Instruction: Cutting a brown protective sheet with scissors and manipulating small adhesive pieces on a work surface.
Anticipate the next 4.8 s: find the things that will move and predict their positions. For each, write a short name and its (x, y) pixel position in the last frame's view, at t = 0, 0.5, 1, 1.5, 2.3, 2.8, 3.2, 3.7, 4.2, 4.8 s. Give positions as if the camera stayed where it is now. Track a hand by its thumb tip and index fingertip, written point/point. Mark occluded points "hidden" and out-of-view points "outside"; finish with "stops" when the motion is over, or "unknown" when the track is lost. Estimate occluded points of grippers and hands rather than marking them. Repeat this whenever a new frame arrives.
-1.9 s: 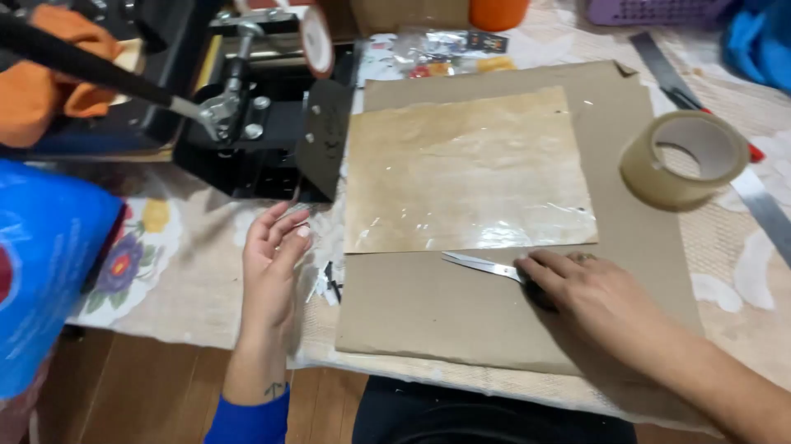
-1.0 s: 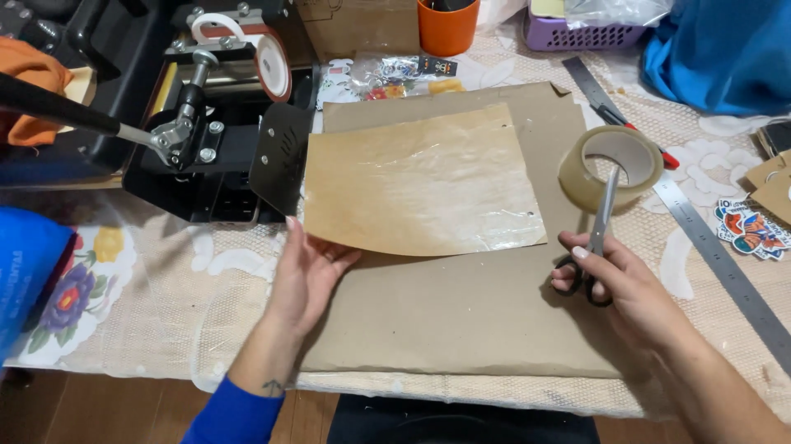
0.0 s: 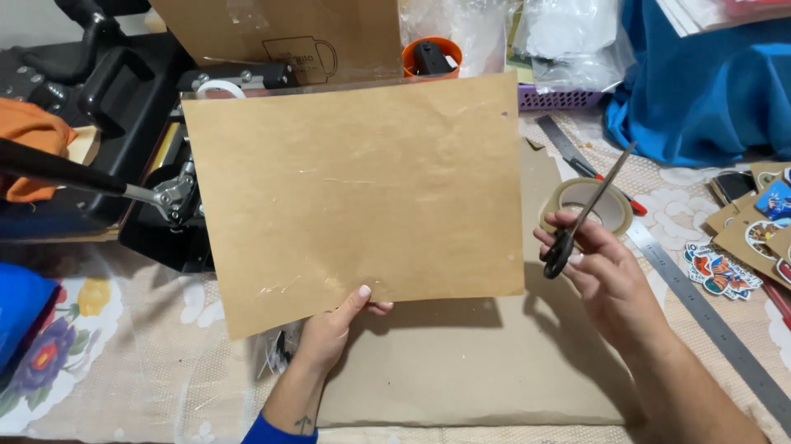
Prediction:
glossy brown paper sheet: (361, 197) (442, 200) (450, 163) (453, 163) (455, 168) (455, 174) (419, 208) (339, 210) (325, 228) (335, 234)
black-handled scissors: (577, 222) (556, 251) (568, 253) (581, 255) (585, 257) (582, 256) (572, 236) (560, 210) (551, 272) (570, 266)
left hand: (365, 287)/(387, 312) (399, 325)/(404, 308) (376, 291)/(385, 303) (382, 301)/(388, 300) (349, 299)/(370, 309) (346, 298)/(332, 331) (408, 306)/(412, 318) (384, 293)/(398, 325) (382, 312)/(396, 339) (394, 316)/(395, 293)
right hand: (576, 268)/(556, 218) (518, 245)/(519, 222) (531, 241)/(542, 229) (542, 238)/(548, 220) (545, 238)/(551, 228) (544, 241)/(553, 225) (524, 256)/(530, 237) (539, 256)/(530, 206) (512, 294)/(521, 280) (524, 280)/(544, 282)

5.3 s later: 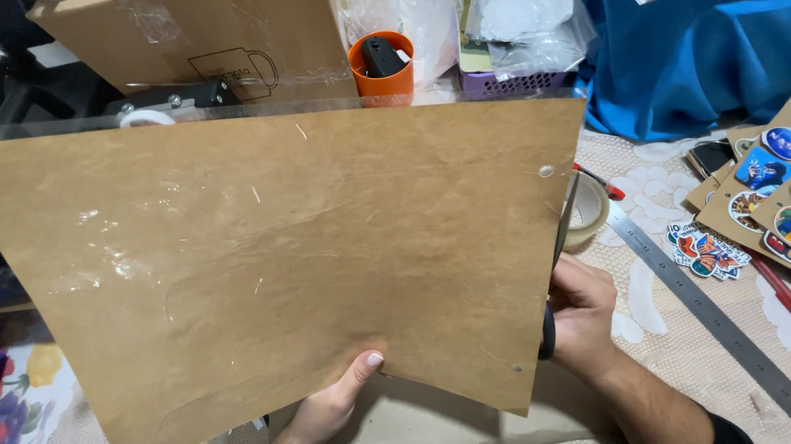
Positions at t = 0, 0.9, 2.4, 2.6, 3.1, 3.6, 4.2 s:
glossy brown paper sheet: (299, 271) (304, 271) (314, 272) (315, 272) (321, 275) (323, 278) (325, 282)
black-handled scissors: (556, 265) (560, 262) (585, 244) (585, 244) (592, 251) (613, 235) (620, 236)
left hand: (374, 355)/(362, 322) (374, 353)/(384, 369) (380, 358)/(375, 327) (379, 359)/(372, 327) (378, 360)/(374, 340) (384, 363)/(378, 330) (383, 363)/(383, 337)
right hand: (500, 296)/(524, 293) (511, 291)/(521, 281) (527, 270)/(543, 275) (529, 272)/(545, 279) (525, 279)/(543, 266) (534, 266)/(561, 269) (537, 270)/(560, 265)

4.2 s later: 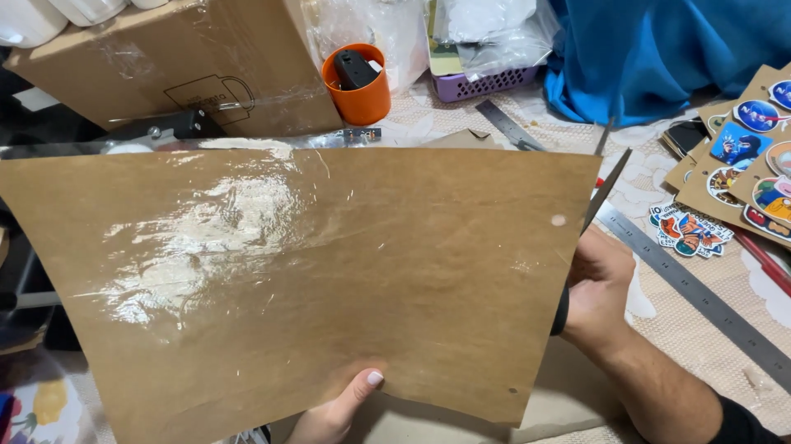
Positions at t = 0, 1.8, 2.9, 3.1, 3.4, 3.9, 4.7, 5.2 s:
glossy brown paper sheet: (311, 296) (397, 230) (232, 206) (208, 223) (225, 232) (246, 238) stops
black-handled scissors: (585, 227) (536, 210) (468, 346) (473, 357) (474, 361) (481, 356) stops
left hand: (374, 372)/(375, 345) (399, 427)/outside (375, 310)/(399, 333) (367, 315)/(392, 338) (380, 321)/(405, 346) (393, 329)/(414, 352) stops
right hand: (508, 267)/(531, 261) (495, 218)/(510, 201) (449, 390)/(459, 363) (447, 396)/(465, 380) (447, 392)/(464, 377) (450, 385)/(473, 373) stops

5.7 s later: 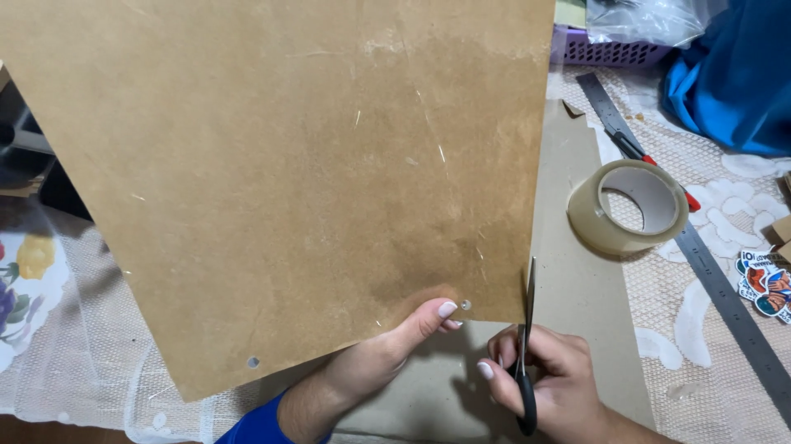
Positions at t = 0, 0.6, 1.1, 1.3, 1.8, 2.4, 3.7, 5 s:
glossy brown paper sheet: (303, 136) (299, 135) (300, 133) (301, 130) (338, 141) (337, 140) (338, 139) (366, 147)
black-handled scissors: (524, 343) (523, 339) (522, 338) (521, 340) (534, 339) (541, 321) (539, 320) (551, 314)
left hand: (444, 300)/(455, 327) (442, 301)/(453, 332) (443, 301)/(452, 329) (442, 301)/(449, 332) (455, 319)/(460, 346) (458, 327)/(464, 354) (459, 324)/(462, 348) (468, 342)/(470, 370)
right hand: (481, 362)/(510, 372) (479, 358)/(508, 370) (480, 357)/(506, 368) (478, 363)/(506, 365) (491, 356)/(510, 357) (497, 351)/(498, 337) (499, 351)/(497, 338) (501, 345)/(522, 343)

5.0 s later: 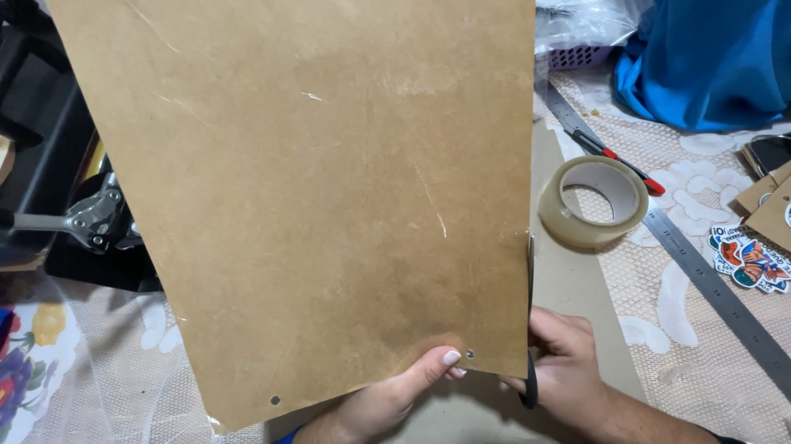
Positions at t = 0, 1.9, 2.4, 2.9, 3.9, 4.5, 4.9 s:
glossy brown paper sheet: (331, 183) hidden hidden (341, 189) (340, 186) (351, 182) (373, 188)
black-handled scissors: (530, 314) (543, 310) (547, 307) (544, 305) (549, 329) (601, 278) (565, 293)
right hand: (487, 351)/(506, 347) (480, 354)/(521, 343) (487, 345)/(524, 345) (485, 345)/(524, 346) (484, 360)/(517, 334) (550, 301)/(557, 286) (511, 320)/(535, 309)

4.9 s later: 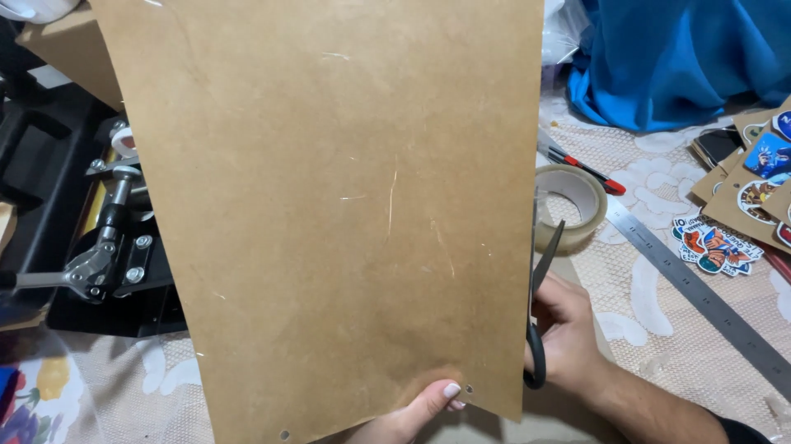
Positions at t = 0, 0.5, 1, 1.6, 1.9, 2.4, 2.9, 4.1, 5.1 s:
glossy brown paper sheet: (349, 212) (356, 214) (374, 220) (286, 385) stops
black-handled scissors: (534, 294) (541, 296) (525, 260) outside outside outside (478, 395) (483, 384) (515, 299)
left hand: (446, 380)/(453, 398) (447, 380)/(456, 379) (432, 396)/(440, 404) (401, 439)/(407, 363) (412, 411)/(419, 392) (383, 354)/(383, 348) (403, 443)/(403, 441) (415, 349)/(413, 354) (410, 422)/(417, 376)
right hand: (487, 324)/(509, 312) (481, 329)/(505, 310) (484, 285)/(495, 268) outside outside outside outside/(475, 373) (498, 412)/(478, 356) (554, 319)/(534, 304)

